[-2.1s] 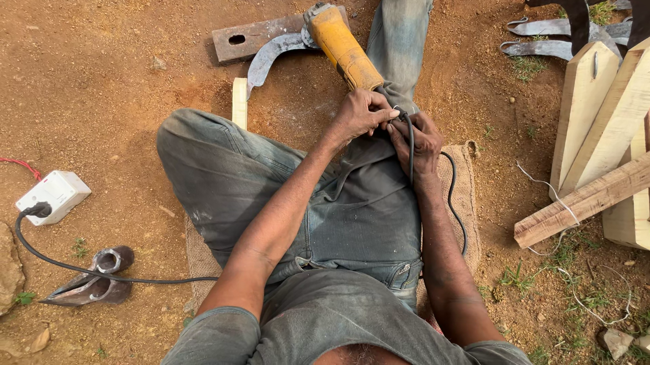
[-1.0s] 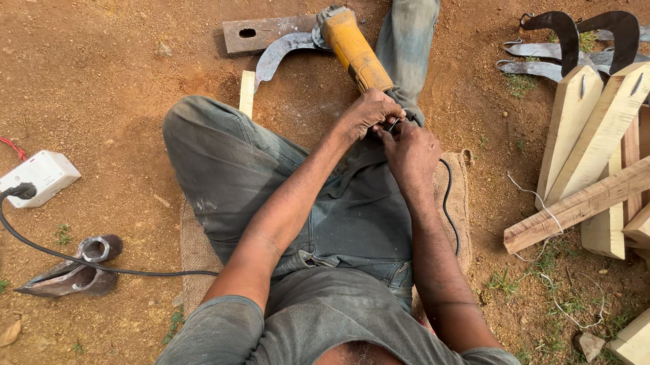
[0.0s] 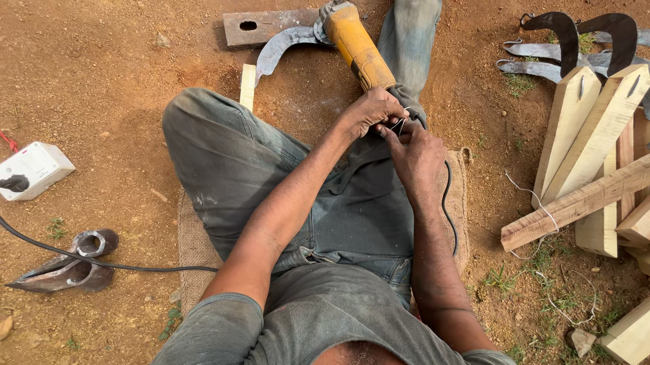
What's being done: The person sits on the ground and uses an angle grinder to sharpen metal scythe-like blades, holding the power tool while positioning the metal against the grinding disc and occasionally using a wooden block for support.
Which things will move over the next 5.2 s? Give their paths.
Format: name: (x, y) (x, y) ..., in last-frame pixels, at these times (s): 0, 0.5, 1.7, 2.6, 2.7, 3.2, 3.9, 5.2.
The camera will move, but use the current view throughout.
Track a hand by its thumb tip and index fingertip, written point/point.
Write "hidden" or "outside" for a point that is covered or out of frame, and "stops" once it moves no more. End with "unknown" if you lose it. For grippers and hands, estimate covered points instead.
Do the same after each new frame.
yellow angle grinder with black cord: (357, 47) (358, 47) (362, 54) (364, 52) (359, 52) (353, 45) (356, 32) (350, 43)
short white tie string: (400, 123) (401, 121) (416, 113) (407, 119) (406, 119) (428, 99) (398, 109) (422, 94)
left hand: (405, 112)/(396, 118) (406, 110)/(398, 117) (419, 116)/(411, 118) (403, 118)/(395, 118) (402, 117)/(395, 118) (425, 93)/(413, 98) (410, 95)/(402, 100) (417, 79)/(419, 91)
right hand: (383, 132)/(401, 131) (400, 126)/(404, 132) (410, 129)/(411, 126) (412, 127)/(417, 120) (410, 132)/(413, 123) (433, 106)/(438, 95) (414, 105)/(420, 96) (424, 98)/(431, 95)

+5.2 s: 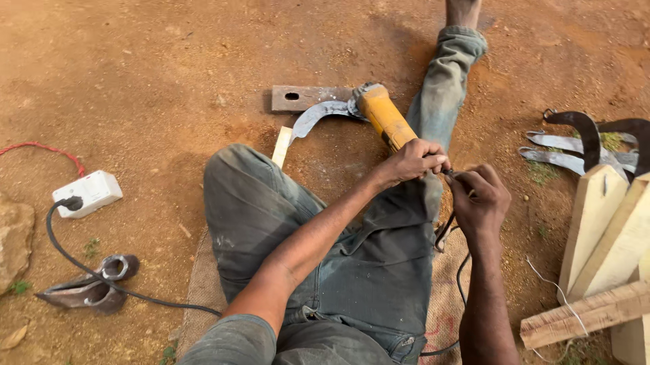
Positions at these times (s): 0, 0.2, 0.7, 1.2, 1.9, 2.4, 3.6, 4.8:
yellow angle grinder with black cord: (385, 118) (391, 114) (390, 112) (395, 118) (403, 120) (403, 118) (405, 118) (418, 120)
short white tie string: (447, 172) (447, 164) (445, 150) (446, 156) (460, 149) (454, 170) (457, 167) (460, 186)
left hand: (443, 157)/(445, 168) (444, 157)/(445, 166) (446, 164)/(444, 163) (441, 165)/(435, 159) (447, 166)/(445, 160) (447, 162)/(440, 165) (443, 159)/(442, 162) (446, 185)/(441, 183)
right hand: (448, 176)/(455, 175) (449, 168)/(453, 167) (443, 154)/(447, 150) (446, 153)/(450, 154) (451, 157)/(453, 161) (467, 158)/(465, 158) (478, 162)/(475, 157) (475, 178)/(481, 177)

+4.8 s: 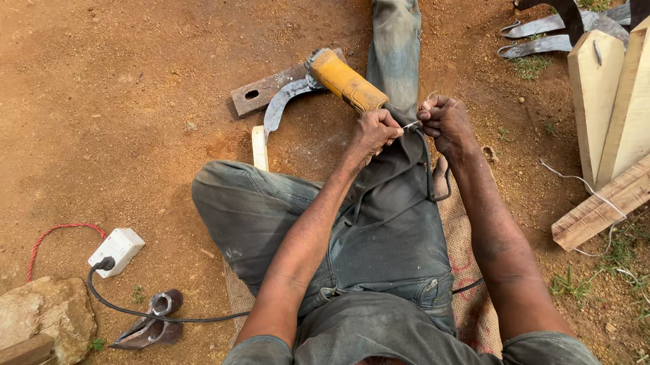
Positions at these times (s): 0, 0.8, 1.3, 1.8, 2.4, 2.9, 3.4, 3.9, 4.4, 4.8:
yellow angle grinder with black cord: (344, 81) (341, 92) (348, 83) (335, 107) (343, 109) (340, 103) (342, 106) stops
short white tie string: (412, 124) (406, 130) (408, 126) hidden hidden hidden (402, 133) stops
left hand: (399, 129)/(394, 129) (400, 131)/(404, 131) (402, 126)/(401, 127) (388, 130)/(385, 131) (388, 139)/(386, 131) (387, 134)/(382, 127) (393, 136)/(393, 137) (396, 137)/(395, 140) (392, 131)/(399, 137) (398, 133)/(398, 136)
right hand: (423, 109)/(428, 106) (412, 140)/(412, 142) (407, 140)/(408, 140) (418, 143)/(419, 134) (394, 144)/(396, 132) (391, 119)/(399, 112) (404, 122)/(409, 119) (402, 157)/(400, 156) (396, 122)/(400, 122) (399, 121)/(401, 120)

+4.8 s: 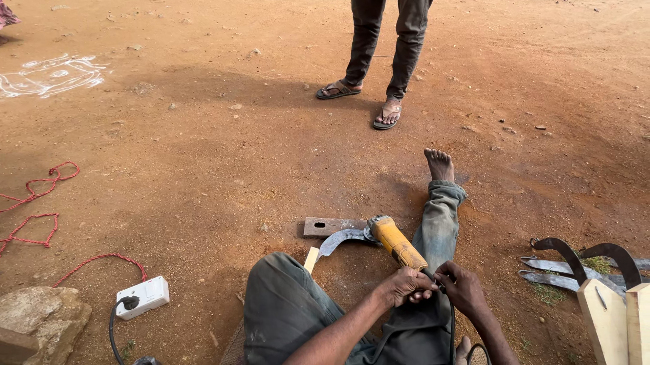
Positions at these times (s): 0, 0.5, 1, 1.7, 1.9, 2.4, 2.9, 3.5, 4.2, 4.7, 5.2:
yellow angle grinder with black cord: (397, 243) (395, 243) (396, 236) (402, 226) (402, 231) (403, 230) (400, 230) (403, 232) (404, 229) (400, 224) (397, 227)
short white tie string: (438, 286) (438, 282) (438, 279) (443, 272) (444, 277) (446, 279) (445, 281) (448, 281) (447, 283) (439, 277) (433, 279)
left hand: (435, 286)/(433, 288) (438, 283)/(435, 287) (436, 281)/(432, 283) (439, 271)/(436, 268) (440, 276)/(437, 270) (440, 276)/(439, 270) (420, 256)/(429, 249) (441, 275)/(443, 272) (441, 284)/(440, 288) (437, 279)/(432, 281) (432, 274)/(427, 277)
right hand: (437, 276)/(440, 276) (439, 279)/(441, 278) (439, 271)/(441, 271) (448, 269)/(451, 268) (448, 269)/(451, 269) (451, 267)/(451, 263) (473, 282)/(463, 274) (449, 288)/(450, 284) (437, 291)/(439, 293) (453, 293)/(451, 288) (437, 278)/(441, 279)

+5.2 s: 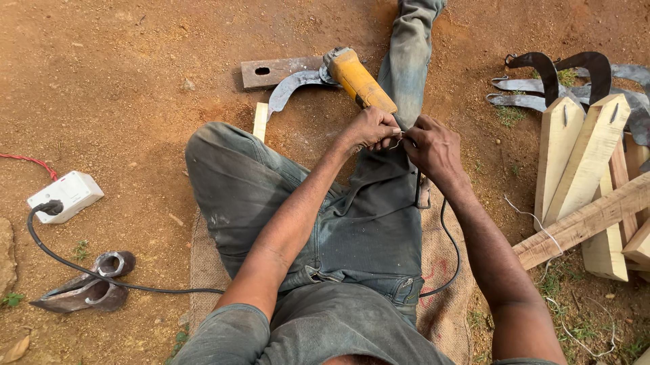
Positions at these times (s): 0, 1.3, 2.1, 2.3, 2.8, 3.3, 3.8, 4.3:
yellow angle grinder with black cord: (359, 81) (345, 91) (348, 89) (352, 86) (358, 89) (363, 87) (358, 83) (358, 88)
short white tie string: (399, 138) (400, 142) (398, 134) (406, 124) (409, 127) (416, 137) (407, 134) (407, 136)
right hand: (404, 137)/(409, 138) (400, 133)/(401, 131) (401, 125)/(403, 124) (401, 124)/(402, 123) (408, 127)/(408, 126) (424, 129)/(420, 119) (410, 137)/(412, 130) (418, 132)/(428, 131)

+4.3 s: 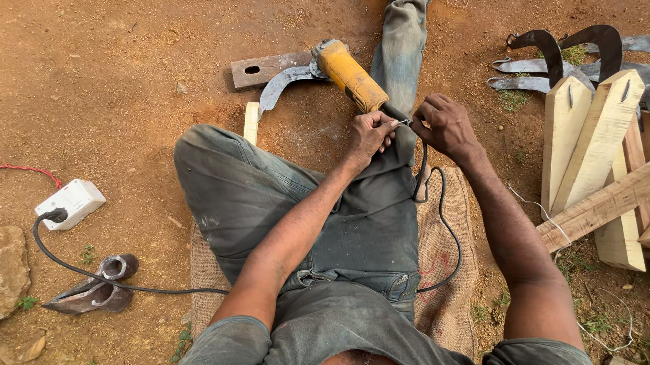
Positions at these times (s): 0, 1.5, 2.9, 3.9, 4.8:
yellow angle grinder with black cord: (350, 76) (362, 75) (349, 71) (345, 99) (335, 71)
short white tie string: (403, 123) (410, 124) (407, 130) (405, 140) (400, 123)
curved steel sickle with pale wooden handle: (270, 94) (270, 94) (270, 94) (270, 94) (258, 82)
left hand: (396, 120)/(395, 125) (377, 106)/(372, 111) (401, 129)/(395, 136) (409, 156)/(403, 151) (238, 69)/(235, 85)
right hand: (414, 118)/(424, 117) (462, 130)/(460, 130) (407, 137)/(410, 148) (424, 159)/(423, 158) (333, 78)/(344, 68)

